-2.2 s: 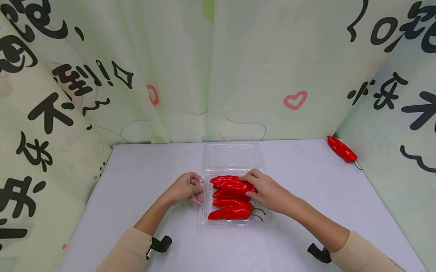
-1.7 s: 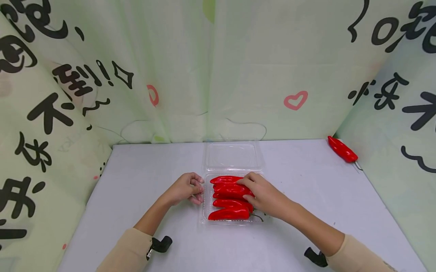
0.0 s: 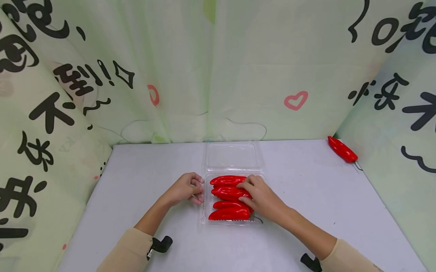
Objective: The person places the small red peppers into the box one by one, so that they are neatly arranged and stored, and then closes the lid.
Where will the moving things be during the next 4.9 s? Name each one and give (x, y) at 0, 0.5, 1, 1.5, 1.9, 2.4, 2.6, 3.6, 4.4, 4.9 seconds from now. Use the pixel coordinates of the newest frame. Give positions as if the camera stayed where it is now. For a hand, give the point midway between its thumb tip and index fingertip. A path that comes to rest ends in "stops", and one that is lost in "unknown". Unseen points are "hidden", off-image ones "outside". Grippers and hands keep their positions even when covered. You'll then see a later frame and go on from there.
small red pepper: (343, 150) (343, 150) (343, 150) (343, 150) (343, 150) (341, 149) (341, 149) (339, 150) (339, 153) (335, 155)
right hand: (244, 194) (245, 194) (252, 190) (278, 171) (308, 157) (338, 151) (346, 152) (346, 156) (346, 157) (343, 158)

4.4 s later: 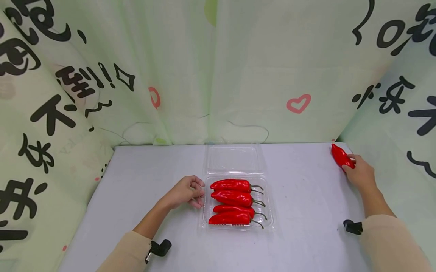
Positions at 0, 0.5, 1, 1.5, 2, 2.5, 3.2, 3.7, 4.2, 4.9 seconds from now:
small red pepper: (342, 157) (338, 158) (333, 158) (318, 160) (298, 164) (278, 172) (252, 188) (238, 198) (232, 204) (230, 206)
right hand: (350, 161) (347, 162) (341, 161) (326, 164) (308, 168) (288, 174) (262, 190) (251, 198) (245, 205) (243, 208)

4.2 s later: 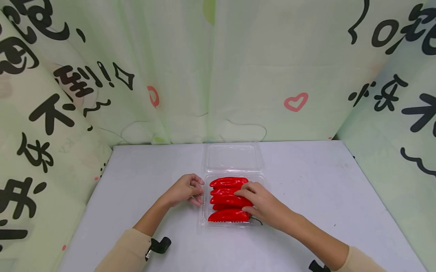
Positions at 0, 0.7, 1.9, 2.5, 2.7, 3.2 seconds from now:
right hand: (244, 202) (242, 205) (244, 205) (243, 205) (243, 205) (254, 190)

